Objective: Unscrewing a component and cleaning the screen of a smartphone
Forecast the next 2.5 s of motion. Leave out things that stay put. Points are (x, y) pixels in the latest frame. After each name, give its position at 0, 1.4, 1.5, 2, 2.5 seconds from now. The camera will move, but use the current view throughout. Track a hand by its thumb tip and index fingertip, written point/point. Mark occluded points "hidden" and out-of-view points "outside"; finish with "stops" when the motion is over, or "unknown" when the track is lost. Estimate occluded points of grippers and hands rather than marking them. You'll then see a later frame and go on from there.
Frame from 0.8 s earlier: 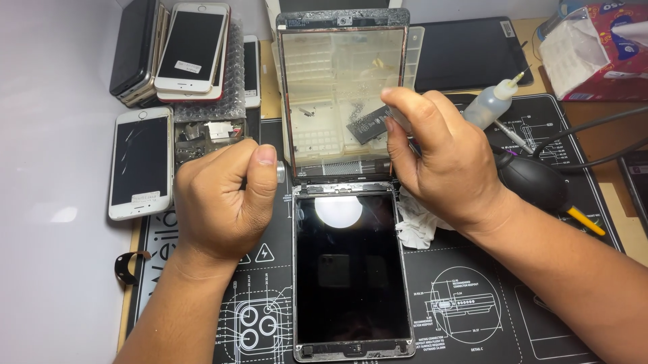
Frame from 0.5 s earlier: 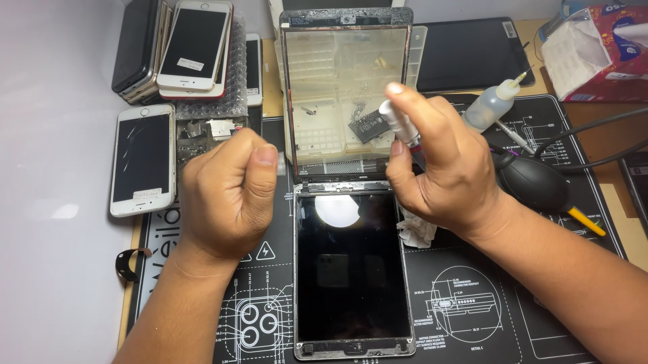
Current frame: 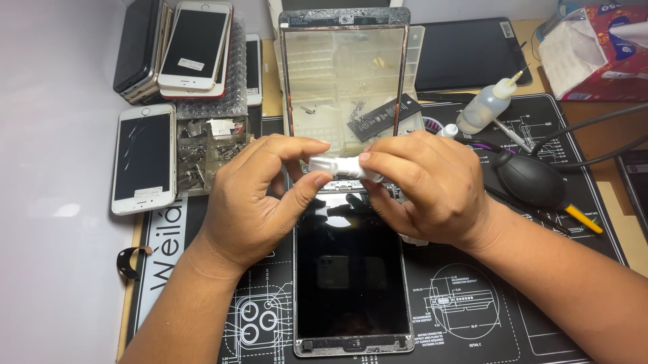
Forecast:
small clear spray bottle: (352, 168) (360, 193) (358, 190) (379, 207) (481, 130)
clear plastic bottle cap: (321, 165) hidden hidden hidden (473, 85)
left hand: (323, 173)/(322, 149) (366, 202)/(363, 166) (362, 200)/(357, 166) (365, 215)/(362, 196) (331, 175)/(332, 179)
right hand: (370, 172)/(367, 155) (379, 215)/(351, 173) (379, 213)/(346, 172) (386, 216)/(351, 192) (481, 126)/(459, 113)

